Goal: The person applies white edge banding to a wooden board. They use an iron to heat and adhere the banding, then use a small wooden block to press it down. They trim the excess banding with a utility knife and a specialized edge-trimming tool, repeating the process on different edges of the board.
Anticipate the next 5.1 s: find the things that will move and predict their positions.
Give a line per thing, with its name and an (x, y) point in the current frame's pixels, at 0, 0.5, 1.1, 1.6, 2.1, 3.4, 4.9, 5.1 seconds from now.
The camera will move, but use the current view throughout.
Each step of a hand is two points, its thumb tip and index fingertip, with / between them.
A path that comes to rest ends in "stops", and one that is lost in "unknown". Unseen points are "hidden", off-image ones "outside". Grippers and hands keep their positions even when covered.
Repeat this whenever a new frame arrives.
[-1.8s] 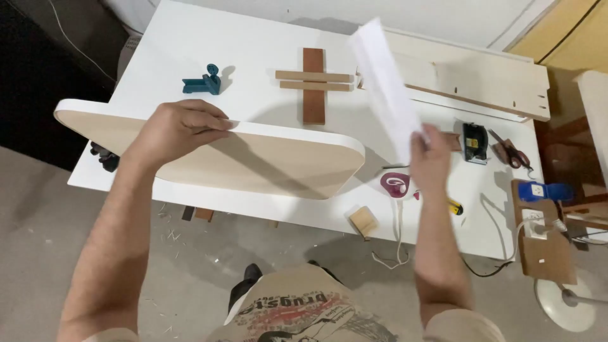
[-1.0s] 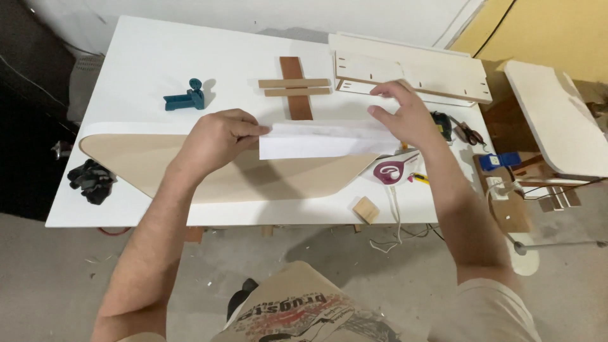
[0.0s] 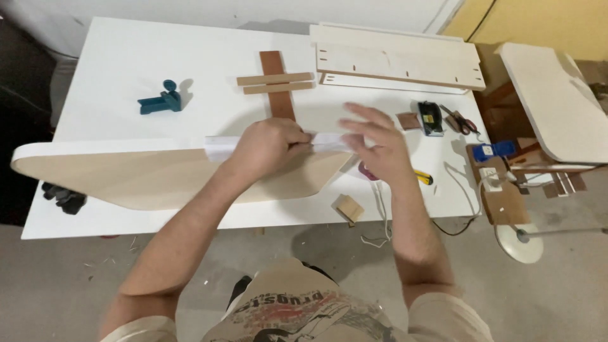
rounded wooden board with white edge: (190, 173) (214, 168) (198, 169) (180, 169) (171, 172) (155, 172) (173, 165) (179, 165)
folded white paper sheet: (280, 144) (288, 143) (283, 139) (271, 139) (275, 144) (239, 146) (263, 140) (264, 139)
purple and white clothes iron: (367, 171) (378, 167) (425, 92) (371, 133) (363, 134) (316, 128) (370, 125) (372, 126)
left hand: (305, 149)/(309, 145) (307, 147)/(308, 142) (303, 141)/(298, 140) (308, 144)/(305, 138) (226, 154)/(230, 148) (192, 151)/(197, 145) (191, 144)/(197, 139) (194, 144)/(199, 137)
right hand: (343, 136)/(340, 124) (376, 186)/(390, 174) (456, 88)/(454, 98) (364, 112)/(387, 111) (345, 130)/(374, 114) (303, 121)/(326, 104) (353, 114)/(360, 96) (354, 114)/(365, 100)

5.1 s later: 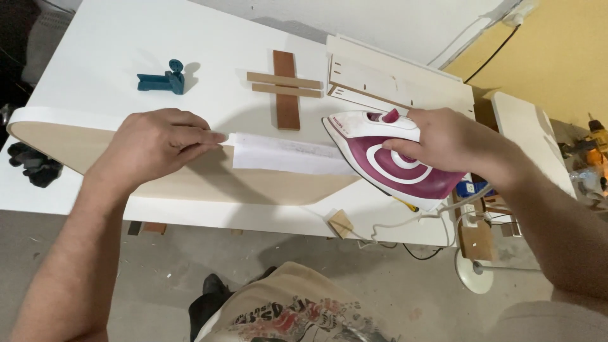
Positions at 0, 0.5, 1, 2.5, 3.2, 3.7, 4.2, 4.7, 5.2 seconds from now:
rounded wooden board with white edge: (195, 165) (183, 166) (171, 159) (155, 164) (173, 167) (175, 171) (170, 173) (194, 177) (213, 174)
folded white paper sheet: (290, 154) (275, 153) (266, 156) (227, 152) (255, 153) (246, 153) (242, 157) (284, 164) (268, 121)
purple and white clothes iron: (394, 158) (350, 148) (334, 149) (282, 140) (354, 154) (330, 153) (313, 149) (428, 149) (384, 194)
left hand: (215, 145)/(221, 140) (215, 150)/(221, 144) (240, 167)/(218, 167) (184, 143)/(186, 136) (178, 145)/(201, 140) (184, 146)/(203, 139) (182, 145)/(203, 142) (185, 153)/(201, 144) (178, 110)/(161, 140)
right hand: (387, 146)/(395, 133) (338, 142)/(371, 130) (325, 147)/(359, 135) (277, 128)/(311, 120) (346, 143)/(380, 139) (320, 138)/(354, 128) (301, 137)/(331, 131) (436, 143)/(447, 124) (380, 206)/(387, 194)

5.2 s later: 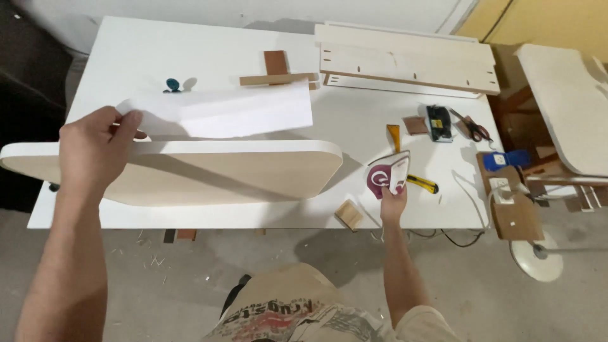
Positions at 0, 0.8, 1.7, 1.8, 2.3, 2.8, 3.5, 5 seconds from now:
rounded wooden board with white edge: (181, 171) (179, 167) (151, 164) (146, 165) (135, 168) (138, 166) (143, 159) (164, 164)
folded white paper sheet: (223, 112) (195, 95) (195, 98) (189, 101) (174, 102) (182, 101) (194, 96) (202, 97)
small wooden block: (349, 214) (343, 207) (291, 133) (271, 133) (190, 145) (251, 138) (277, 132) (327, 134)
left hand: (135, 114)/(123, 144) (142, 102)/(130, 126) (152, 109)/(154, 113) (150, 111)/(153, 113) (142, 112)/(155, 119) (146, 111)/(150, 117) (157, 98)/(146, 123) (153, 101)/(137, 131)
right hand: (385, 189)/(392, 176) (333, 212)/(347, 199) (295, 160)/(287, 122) (278, 160)/(269, 124) (195, 166)/(199, 126) (255, 162)/(257, 125) (274, 155)/(283, 125) (318, 159)/(328, 129)

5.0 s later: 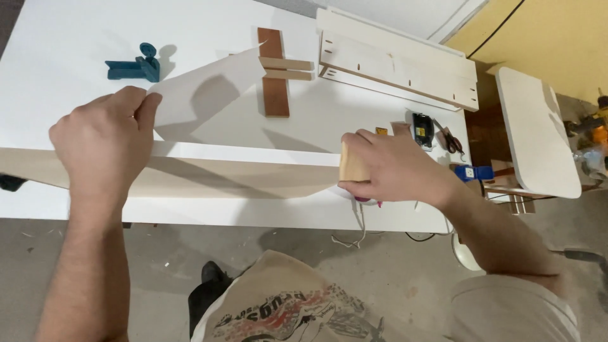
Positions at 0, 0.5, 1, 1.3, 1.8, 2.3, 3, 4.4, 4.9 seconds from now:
rounded wooden board with white edge: (157, 171) (139, 170) (135, 175) (138, 175) (182, 174) (184, 179) (165, 190) (186, 171) (180, 167)
folded white paper sheet: (207, 95) (229, 93) (230, 98) (221, 101) (171, 109) (182, 90) (386, 86) (400, 227) (416, 174)
small wooden block: (353, 161) (256, 156) (237, 157) (254, 156) (354, 220) (320, 209) stops
left hand: (145, 92)/(127, 131) (158, 105)/(159, 112) (153, 112)/(157, 119) (159, 109)/(150, 118) (123, 94)/(119, 106) (111, 96)/(103, 120) (178, 175)/(174, 145) (145, 150)/(141, 132) unknown
right hand: (340, 186)/(350, 153) (247, 181)/(249, 137) (222, 185)/(227, 139) (242, 187)/(243, 139) (354, 237)/(351, 220) (348, 170)/(345, 168) (400, 102)/(402, 98) (418, 229)/(417, 228) (419, 188)/(430, 183)

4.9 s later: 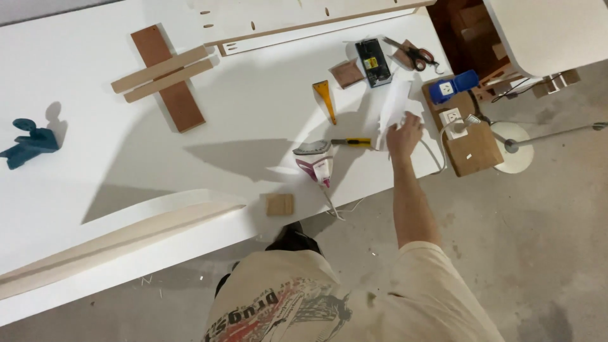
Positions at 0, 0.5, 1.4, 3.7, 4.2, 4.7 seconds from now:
rounded wooden board with white edge: (53, 260) (33, 265) outside hidden hidden hidden
folded white paper sheet: (395, 109) (410, 126) stops
yellow utility knife: (352, 143) (365, 130) outside outside outside outside
right hand: (393, 131)/(404, 121) (362, 138)/(365, 133) outside outside outside/(4, 269) outside/(6, 266)

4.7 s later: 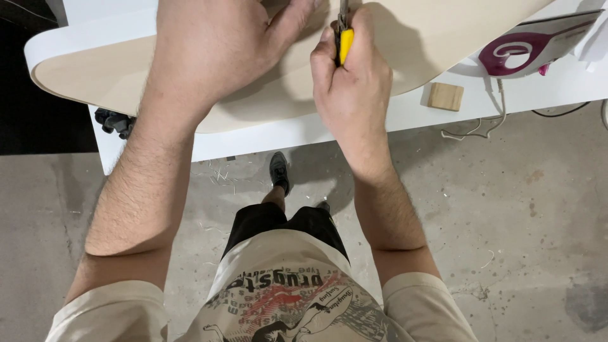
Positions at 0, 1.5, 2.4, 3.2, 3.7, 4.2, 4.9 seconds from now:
rounded wooden board with white edge: hidden (343, 23) (355, 0) outside outside (366, 1) outside
yellow utility knife: (344, 40) outside (359, 20) (363, 34) (362, 39) (363, 40) (366, 33)
right hand: (332, 39)/(344, 32) outside (374, 17)/(355, 37) (373, 34)/(357, 52) (372, 41)/(357, 58) (375, 40)/(358, 59) (379, 33)/(361, 53)

